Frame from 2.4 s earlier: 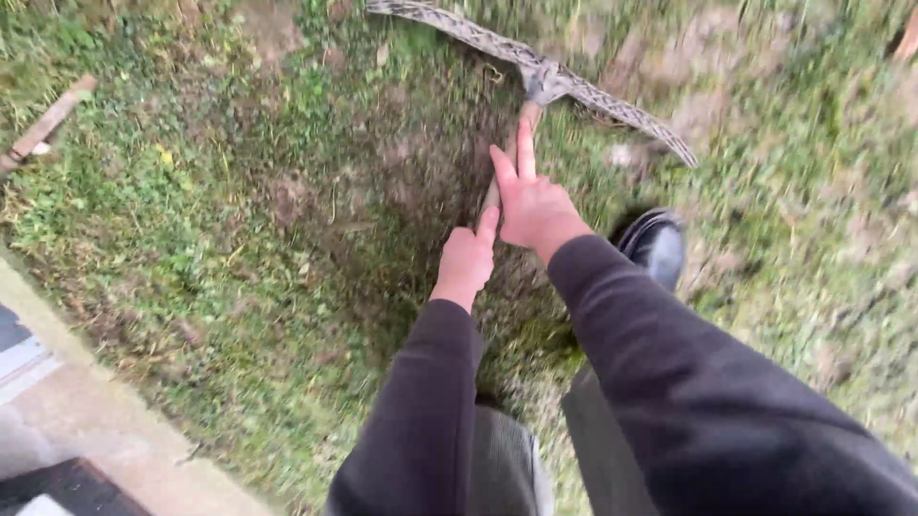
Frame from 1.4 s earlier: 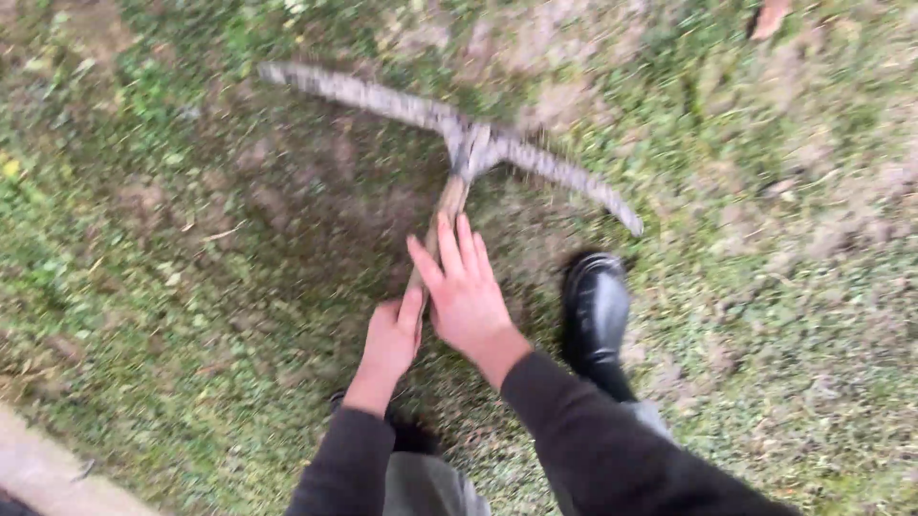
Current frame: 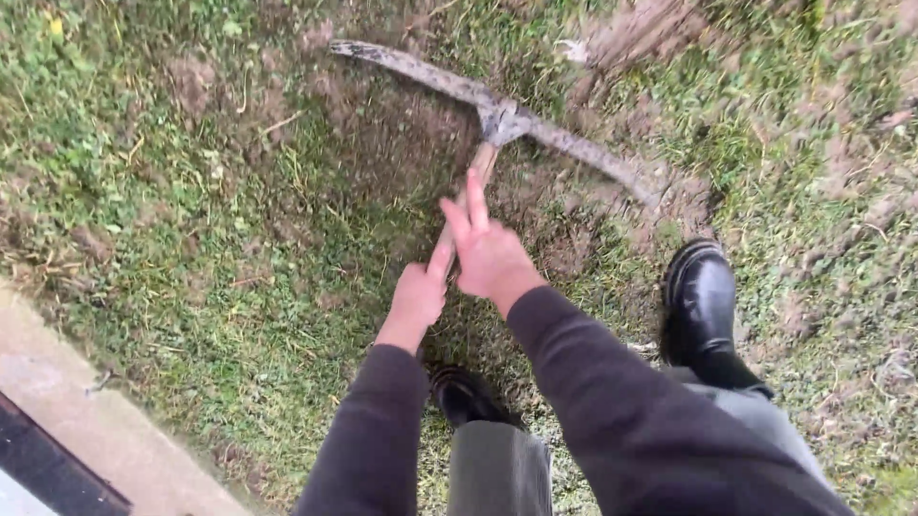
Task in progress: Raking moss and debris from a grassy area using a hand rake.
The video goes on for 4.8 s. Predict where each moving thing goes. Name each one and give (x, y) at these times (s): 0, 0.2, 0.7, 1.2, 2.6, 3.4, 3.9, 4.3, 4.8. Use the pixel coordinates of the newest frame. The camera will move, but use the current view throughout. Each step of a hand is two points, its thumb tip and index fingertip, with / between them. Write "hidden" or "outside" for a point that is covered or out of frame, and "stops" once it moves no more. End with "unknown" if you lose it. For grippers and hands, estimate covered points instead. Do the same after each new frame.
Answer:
wooden-handled rake with gray head: (489, 148) (462, 203) (718, 64) outside (609, 173) (505, 218) (477, 300) (242, 270) (242, 293)
left hand: (445, 246)/(447, 293) (422, 294)/(427, 337) (638, 166)/(616, 228) outside/(833, 34) (560, 282)/(544, 320) (493, 314)/(495, 351) (491, 393)/(498, 426) (285, 325)/(335, 359) (274, 362)/(324, 378)
right hand: (480, 270)/(444, 205) (458, 310)/(424, 259) (627, 179)/(631, 146) (835, 10)/outside (555, 262)/(555, 246) (502, 311)/(484, 292) (487, 381)/(468, 375) (313, 281)/(245, 275) (303, 317)/(267, 291)

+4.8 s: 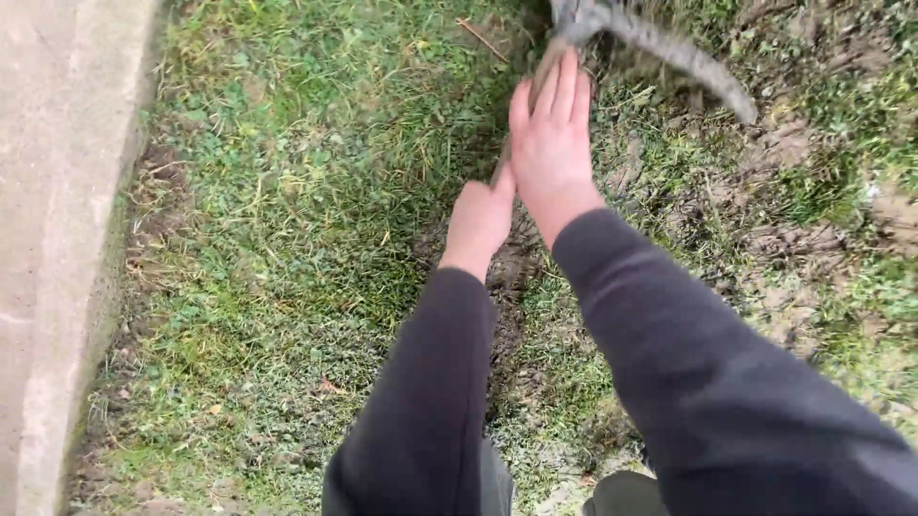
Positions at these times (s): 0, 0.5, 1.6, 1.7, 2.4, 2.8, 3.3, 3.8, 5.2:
wooden-handled rake with gray head: (556, 49) (466, 266) (390, 113) (385, 179) (401, 321) (307, 246) (341, 325) (376, 384) (396, 373)
left hand: (513, 146)/(516, 214) (454, 361)/(462, 408) (371, 216)/(389, 258) (367, 276)/(396, 317) (410, 416)/(427, 468) (295, 285)/(337, 292) (363, 401)/(397, 440) (393, 470)/outside (384, 456)/(378, 469)
right hand: (514, 137)/(526, 76) (450, 332)/(446, 315) (381, 209)/(366, 182) (375, 271)/(362, 250) (443, 426)/(384, 377) (348, 250)/(293, 209) (367, 392)/(344, 377) (388, 471)/(365, 452) (401, 481)/(371, 425)

